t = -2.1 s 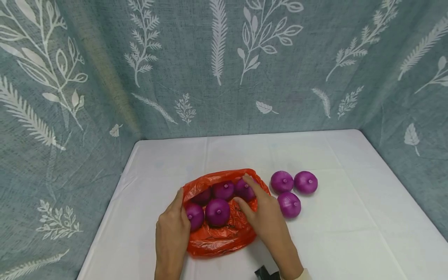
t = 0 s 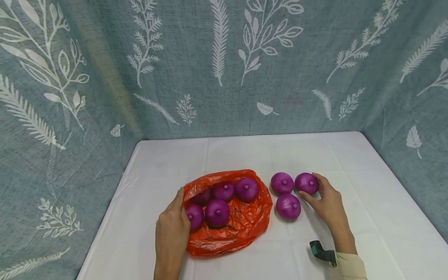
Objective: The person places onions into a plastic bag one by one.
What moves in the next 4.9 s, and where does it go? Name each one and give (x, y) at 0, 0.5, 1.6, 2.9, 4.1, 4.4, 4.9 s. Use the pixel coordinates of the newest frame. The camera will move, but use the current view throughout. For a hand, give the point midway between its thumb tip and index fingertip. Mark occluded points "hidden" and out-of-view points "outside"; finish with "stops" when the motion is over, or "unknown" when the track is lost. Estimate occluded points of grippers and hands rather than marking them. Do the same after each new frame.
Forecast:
purple onion: (306, 184) (307, 180) (249, 202) (241, 210) stops
right hand: (295, 183) (297, 179) (238, 200) (232, 205) (239, 198) (248, 193) (275, 185)

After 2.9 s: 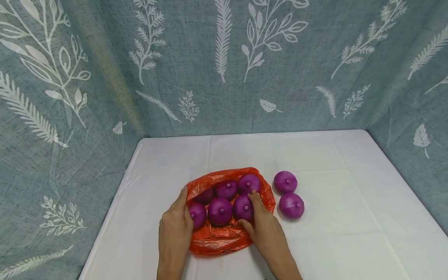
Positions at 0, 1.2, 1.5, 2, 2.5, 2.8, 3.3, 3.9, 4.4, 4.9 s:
purple onion: (291, 205) (291, 205) (291, 205) (291, 205) (291, 205) (291, 205) (291, 205) (291, 206) (290, 203) (271, 203)
right hand: (236, 204) (242, 197) (252, 191) (280, 184) (296, 188) (295, 193) (285, 202) (281, 204) (280, 202) (260, 202)

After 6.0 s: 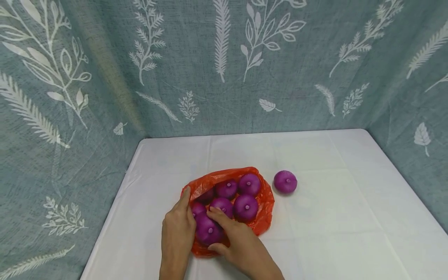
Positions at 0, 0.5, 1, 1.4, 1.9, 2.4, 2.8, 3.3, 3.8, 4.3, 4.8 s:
right hand: (199, 225) (194, 229) (197, 230) (199, 230) (210, 213) (248, 183) (267, 176) (272, 176) (273, 181) stops

